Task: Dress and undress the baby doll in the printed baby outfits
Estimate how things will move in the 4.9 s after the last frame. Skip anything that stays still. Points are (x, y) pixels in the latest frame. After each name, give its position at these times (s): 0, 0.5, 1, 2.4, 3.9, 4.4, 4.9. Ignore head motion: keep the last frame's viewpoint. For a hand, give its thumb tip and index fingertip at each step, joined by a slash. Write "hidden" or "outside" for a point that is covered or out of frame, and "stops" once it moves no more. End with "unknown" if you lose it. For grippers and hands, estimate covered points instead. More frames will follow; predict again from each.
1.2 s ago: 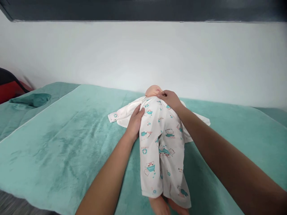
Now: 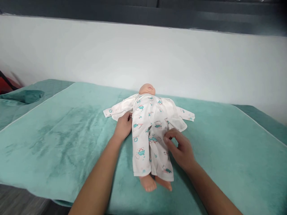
baby doll: (150, 115) (150, 115) (150, 119) (150, 122) (157, 135) (150, 122) (151, 121)
white printed baby pants: (152, 134) (150, 145) (149, 157) (158, 162) (167, 188) (152, 144) (153, 143)
left hand: (134, 118)/(136, 117) (132, 182)/(136, 167) (140, 189)/(140, 179) (170, 196)/(176, 179) (153, 203)/(157, 207) (135, 133)/(136, 126) (138, 131)/(139, 125)
right hand: (166, 138)/(167, 142) (150, 173)/(148, 174) (148, 177)/(145, 176) (174, 183)/(169, 177) (186, 203)/(182, 203) (164, 138)/(160, 137) (156, 136)/(152, 128)

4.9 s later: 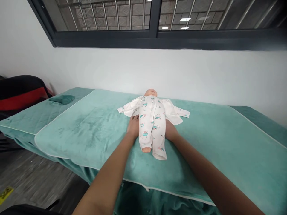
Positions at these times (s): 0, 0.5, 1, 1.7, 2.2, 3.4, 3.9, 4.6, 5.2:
white printed baby pants: (152, 126) (153, 126) (152, 129) (149, 133) stops
white printed baby shirt: (152, 106) (152, 106) (152, 106) (152, 110) stops
right hand: (156, 125)/(154, 120) (158, 129)/(154, 125) (165, 132)/(161, 134) (174, 115)/(177, 115) (154, 103)/(158, 105) (149, 97)/(148, 97) (153, 98)/(155, 99) (153, 96)/(152, 98) (152, 95)/(151, 96)

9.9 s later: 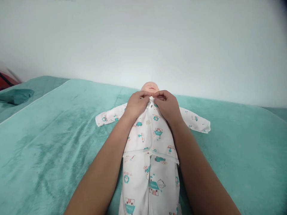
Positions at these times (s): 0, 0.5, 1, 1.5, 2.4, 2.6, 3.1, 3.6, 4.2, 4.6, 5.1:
left hand: (149, 99)/(153, 98) (152, 98)/(151, 101) (151, 99)/(151, 102) (150, 99)/(149, 104) (147, 97)/(149, 95) (146, 97)/(148, 96) (147, 110)/(147, 111) (147, 107)/(147, 108) (148, 107)/(148, 108) (149, 107)/(147, 109) (150, 110)/(146, 107)
right hand: (157, 102)/(154, 98) (158, 100)/(153, 101) (159, 100)/(154, 102) (158, 101)/(152, 102) (156, 99)/(151, 97) (158, 99)/(154, 96) (152, 114)/(157, 114) (153, 111)/(158, 114) (151, 107)/(154, 112) (150, 108)/(151, 111) (148, 112)/(147, 110)

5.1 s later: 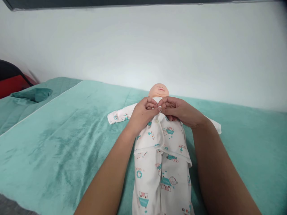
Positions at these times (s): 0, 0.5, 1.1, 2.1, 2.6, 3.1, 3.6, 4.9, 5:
left hand: (162, 109)/(158, 106) (158, 112)/(154, 104) (156, 111)/(151, 106) (159, 123)/(157, 124) (157, 120)/(154, 121) (164, 127)/(162, 127) (164, 125)/(161, 125) (159, 127)/(161, 119) (161, 126)/(161, 119)
right hand: (160, 111)/(159, 108) (164, 111)/(158, 106) (161, 109)/(156, 105) (161, 114)/(165, 116) (161, 128)/(163, 132) (166, 124)/(170, 130) (166, 121)/(168, 132) (161, 128)/(167, 128) (162, 125)/(166, 128)

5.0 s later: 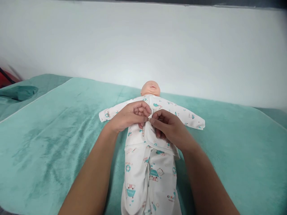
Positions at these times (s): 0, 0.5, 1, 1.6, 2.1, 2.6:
left hand: (149, 121)/(149, 115) (152, 110)/(146, 121) (149, 107)/(150, 116) (151, 109)/(148, 119) (146, 106)/(147, 105) (132, 104)/(133, 100)
right hand: (150, 120)/(154, 123) (149, 124)/(155, 130) (156, 148)/(161, 151) (157, 152)/(165, 155) (140, 146)/(155, 157) (163, 108)/(161, 100)

